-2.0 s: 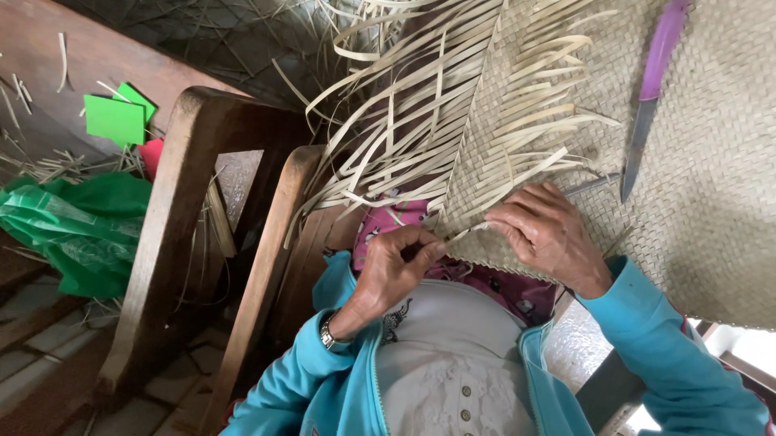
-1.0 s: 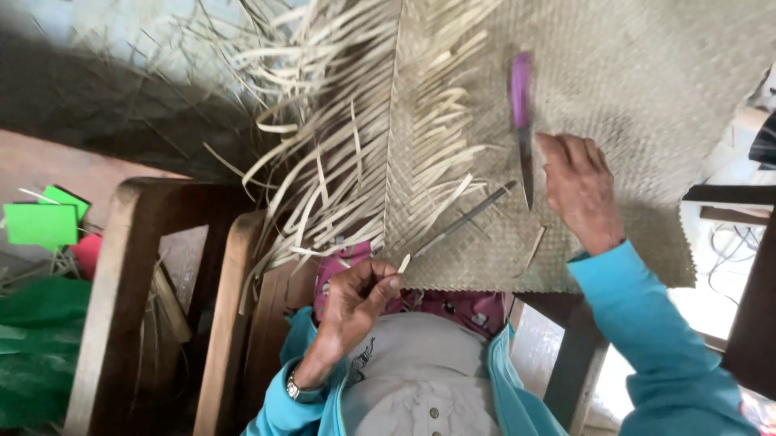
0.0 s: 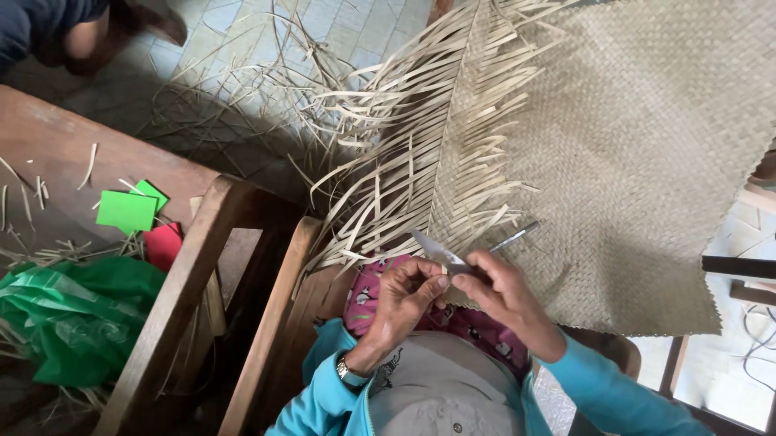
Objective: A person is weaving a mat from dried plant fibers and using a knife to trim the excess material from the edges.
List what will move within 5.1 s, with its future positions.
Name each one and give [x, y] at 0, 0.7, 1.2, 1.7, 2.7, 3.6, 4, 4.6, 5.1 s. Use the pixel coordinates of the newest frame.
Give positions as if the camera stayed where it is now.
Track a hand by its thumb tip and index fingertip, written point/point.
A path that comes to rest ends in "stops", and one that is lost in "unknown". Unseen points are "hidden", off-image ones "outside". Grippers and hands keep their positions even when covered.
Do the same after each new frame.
purple-handled knife: [462, 266] [448, 264] [454, 268] [575, 201] [553, 193] stops
thin metal weaving needle tool: [500, 245] [500, 245] [500, 245] [500, 245] [487, 254] [500, 239] [500, 243] [563, 260] [437, 279]
left hand: [448, 276]/[446, 278] [444, 271]/[442, 273] [444, 272]/[442, 272] [435, 266]/[429, 271] [418, 282]/[419, 285] [424, 282]/[422, 287] [429, 275]/[426, 283] [431, 278]/[423, 279] [423, 281]/[420, 276]
right hand: [458, 281]/[460, 279] [433, 258]/[436, 285] [442, 267]/[445, 291] [558, 195]/[577, 220] [488, 254]/[492, 246] [502, 238]/[508, 234] [504, 240]/[514, 241] [543, 260]/[546, 254] [434, 270]/[434, 266]

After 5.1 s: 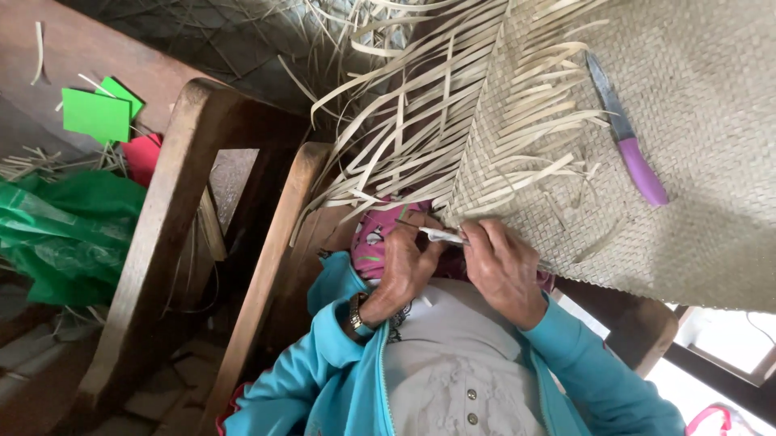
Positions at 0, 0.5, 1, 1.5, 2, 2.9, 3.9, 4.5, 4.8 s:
thin metal weaving needle tool: [467, 242] [447, 224] [491, 217] [454, 229] [511, 215] [481, 290] [563, 232] [556, 204] [547, 196]
left hand: [448, 239]/[444, 232] [445, 239]/[433, 237] [444, 237]/[430, 230] [453, 239]/[432, 207] [447, 244]/[429, 210] [467, 248]/[430, 204] [456, 233]/[433, 211] [455, 227]/[435, 210] [457, 227]/[440, 226]
right hand: [464, 231]/[464, 226] [463, 227]/[464, 225] [497, 218]/[500, 215] [465, 230]/[469, 225] [523, 218]/[527, 213] [474, 293]/[481, 296] [570, 226]/[539, 227] [549, 206]/[533, 204] [536, 203]/[522, 202]

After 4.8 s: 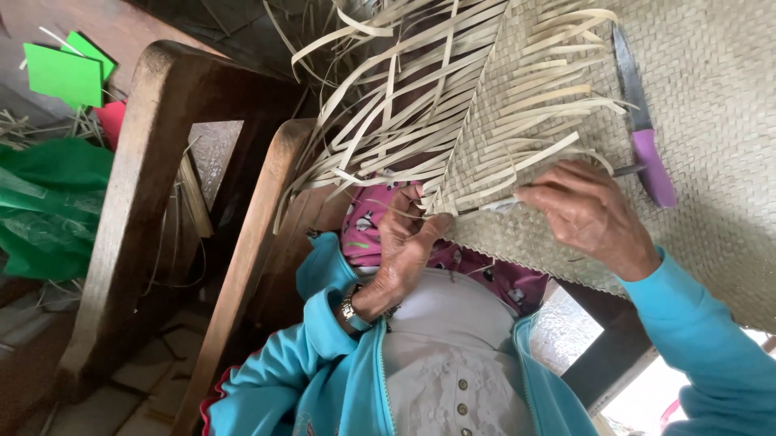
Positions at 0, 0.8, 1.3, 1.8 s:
left hand: [448, 216]/[429, 213] [462, 231]/[477, 227] [467, 228]/[484, 217] [494, 243]/[496, 238]
right hand: [539, 195]/[523, 193] [539, 199]/[531, 207] [536, 197]/[530, 204] [504, 231]/[514, 233]

